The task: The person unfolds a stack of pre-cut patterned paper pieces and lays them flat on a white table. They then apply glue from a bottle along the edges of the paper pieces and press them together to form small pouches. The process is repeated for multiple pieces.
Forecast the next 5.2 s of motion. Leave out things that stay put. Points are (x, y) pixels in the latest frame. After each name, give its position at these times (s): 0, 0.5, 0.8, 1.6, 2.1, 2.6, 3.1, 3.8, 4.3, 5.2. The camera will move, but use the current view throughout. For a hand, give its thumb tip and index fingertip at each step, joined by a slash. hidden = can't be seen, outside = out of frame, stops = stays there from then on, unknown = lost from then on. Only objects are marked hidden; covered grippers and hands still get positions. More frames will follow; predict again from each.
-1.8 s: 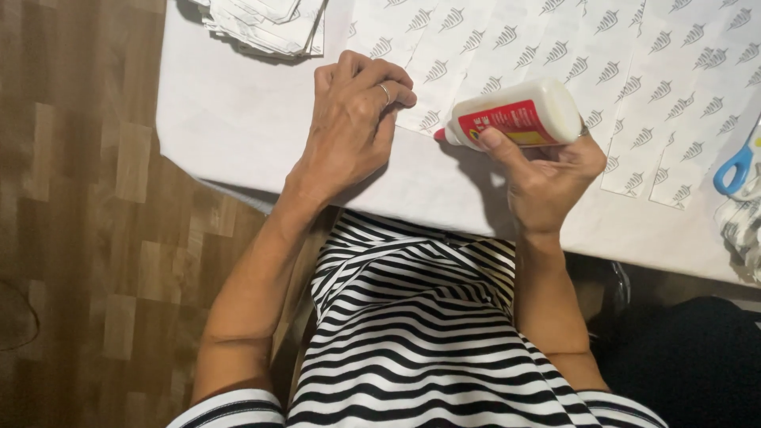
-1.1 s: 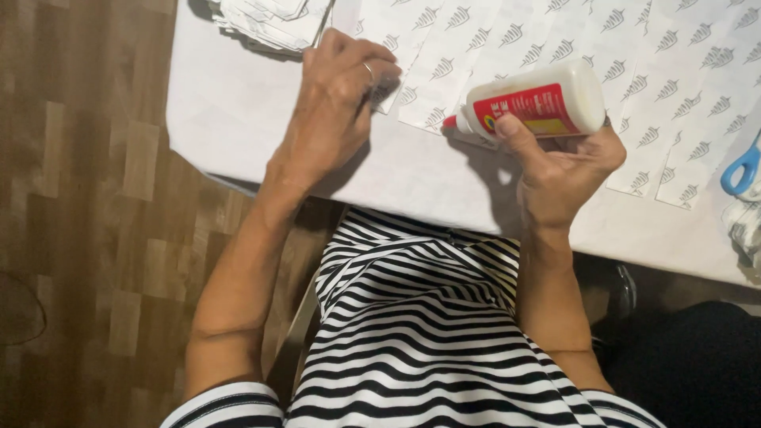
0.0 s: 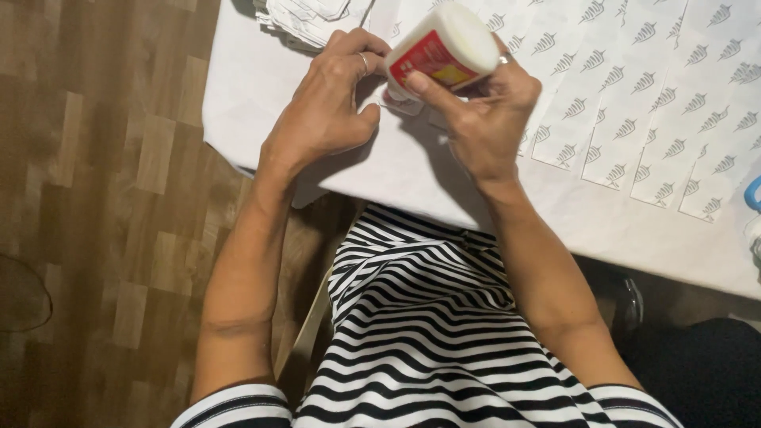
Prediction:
white glue bottle with red cap: (438, 53) (473, 64) (440, 54) (474, 73) (432, 42) (673, 167) (620, 185) (317, 86) (315, 107) (315, 107)
leaf-patterned paper pouch: (731, 117) (731, 117) (731, 117) (731, 117) (731, 117) (731, 117) (731, 117) (731, 117) (736, 144) (740, 147)
left hand: (368, 103)/(396, 75) (371, 104)/(392, 75) (385, 100)/(398, 72) (369, 91)/(393, 75) (357, 75)/(386, 73) (384, 72)/(410, 64) (540, 168)/(532, 101) (351, 68)/(336, 32) (702, 201)/(704, 197) (717, 208)/(709, 206)
right hand: (411, 75)/(436, 42) (442, 82)/(459, 60) (415, 76)/(436, 43) (442, 91)/(460, 70) (407, 67)/(430, 45) (668, 160)/(694, 143) (616, 188)/(641, 161) (736, 203)/(750, 210) (730, 211)/(744, 208) (734, 212)/(740, 213)

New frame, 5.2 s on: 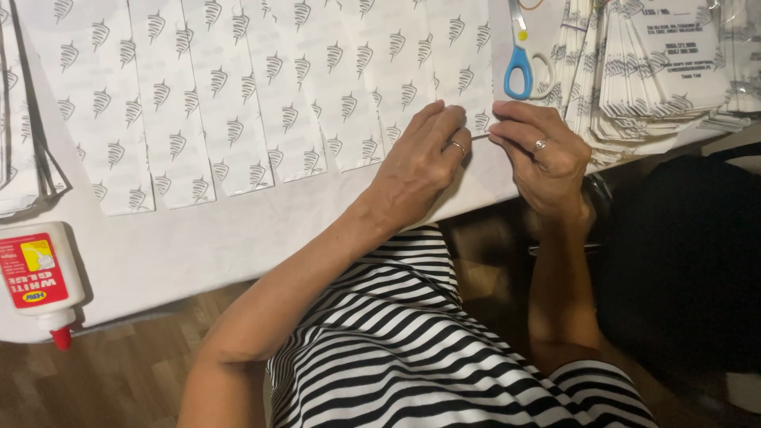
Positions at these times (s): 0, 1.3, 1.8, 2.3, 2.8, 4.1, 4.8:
leaf-patterned paper pouch: (402, 68) (402, 68) (402, 68) (400, 67) (400, 66) (394, 63) (386, 58)
left hand: (468, 135)/(461, 137) (457, 131)/(461, 121) (433, 136)/(451, 127) (405, 160)/(396, 152) (407, 143)/(398, 149) (410, 157)/(402, 140) (351, 169)/(341, 164)
right hand: (487, 128)/(492, 127) (487, 115)/(493, 102) (494, 110)/(496, 100) (423, 148)/(427, 141) (427, 135)/(433, 141) (426, 129)/(423, 121) (364, 162)/(369, 156)

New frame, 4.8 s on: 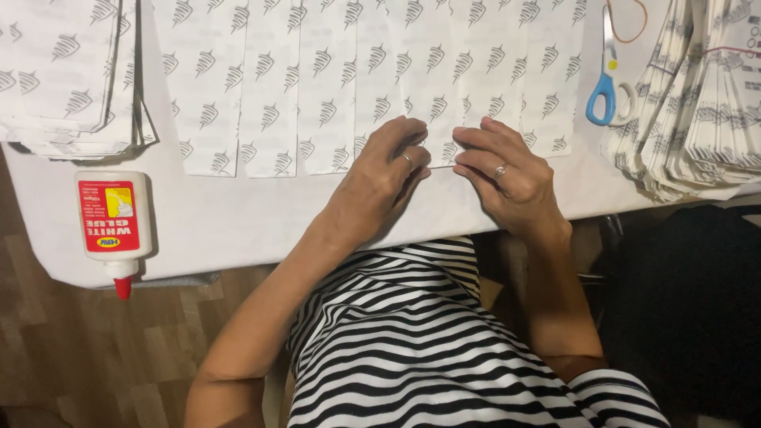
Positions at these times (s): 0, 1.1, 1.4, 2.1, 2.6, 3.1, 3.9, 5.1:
leaf-patterned paper pouch: (379, 71) (379, 71) (379, 71) (374, 77) (372, 77) (373, 79) (372, 81) (364, 77)
left hand: (429, 167)/(422, 161) (416, 153)/(420, 153) (435, 150)/(421, 147) (363, 173)/(361, 164) (371, 163)/(363, 166) (365, 155)/(355, 158) (365, 153)/(364, 147) (317, 177)/(307, 174)
right hand: (449, 163)/(455, 158) (451, 142)/(453, 138) (453, 143)/(453, 139) (388, 167)/(391, 153) (391, 163)/(397, 161) (392, 152)/(400, 153) (393, 149)/(388, 142) (331, 172)/(338, 169)

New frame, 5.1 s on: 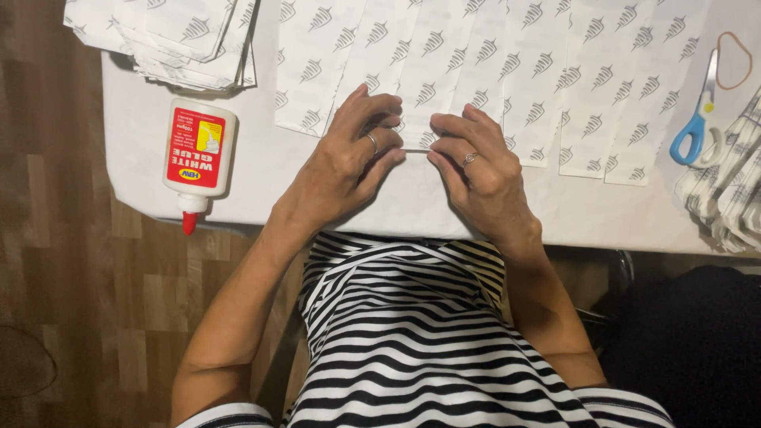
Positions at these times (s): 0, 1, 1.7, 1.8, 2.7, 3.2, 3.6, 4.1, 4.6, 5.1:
leaf-patterned paper pouch: (375, 57) (375, 57) (370, 55) (369, 54) (354, 55) (349, 55) (342, 63) (295, 57) stops
leaf-patterned paper pouch: (430, 68) (431, 68) (431, 44) stops
left hand: (411, 154)/(398, 150) (391, 138)/(390, 131) (342, 145)/(339, 136) (343, 142)/(338, 137) (335, 123)/(325, 108) (350, 122)/(331, 107) (328, 122)/(339, 109) (265, 115)/(270, 104) (268, 111)/(263, 116) (269, 103)/(261, 113)
right hand: (424, 153)/(431, 151) (423, 137)/(427, 135) (363, 144)/(369, 135) (363, 144)/(370, 137) (361, 126)/(369, 121) (376, 132)/(367, 121) (378, 132)/(367, 122) (299, 139)/(303, 125) (302, 122)/(306, 125) (309, 116)/(320, 127)

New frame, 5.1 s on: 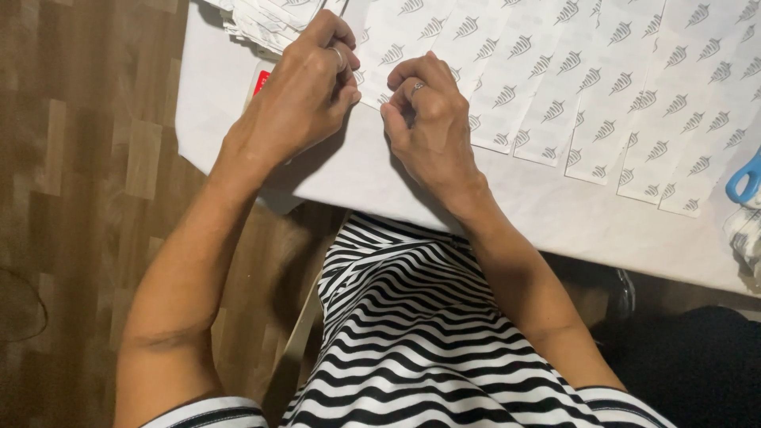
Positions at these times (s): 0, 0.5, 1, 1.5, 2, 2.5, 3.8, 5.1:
leaf-patterned paper pouch: (396, 39) (395, 36) outside outside outside outside outside (429, 11)
leaf-patterned paper pouch: (460, 48) (460, 48) (460, 48) (460, 48) (460, 48) (460, 48) (529, 7) (487, 37)
leaf-patterned paper pouch: (614, 86) (614, 86) (614, 86) (614, 86) (614, 86) (614, 86) (647, 35) (590, 55)
leaf-patterned paper pouch: (667, 99) (667, 99) (667, 99) (667, 99) (667, 99) (667, 99) (680, 60) (613, 82)
leaf-patterned paper pouch: (717, 109) (717, 109) (717, 109) (717, 109) (717, 109) (717, 109) (702, 54) hidden
left hand: (352, 85)/(343, 93) (336, 86)/(345, 73) (333, 82)/(346, 74) (371, 99)/(352, 70) (378, 94)/(355, 74) (356, 84)/(359, 85) (475, 48)/outside (440, 234)/(434, 228)
right hand: (392, 103)/(402, 115) (386, 108)/(392, 99) (395, 105)/(393, 101) (383, 105)/(391, 95) (383, 103)/(390, 95) (390, 104)/(392, 100) (641, 129)/(707, 91) (581, 254)/(586, 257)

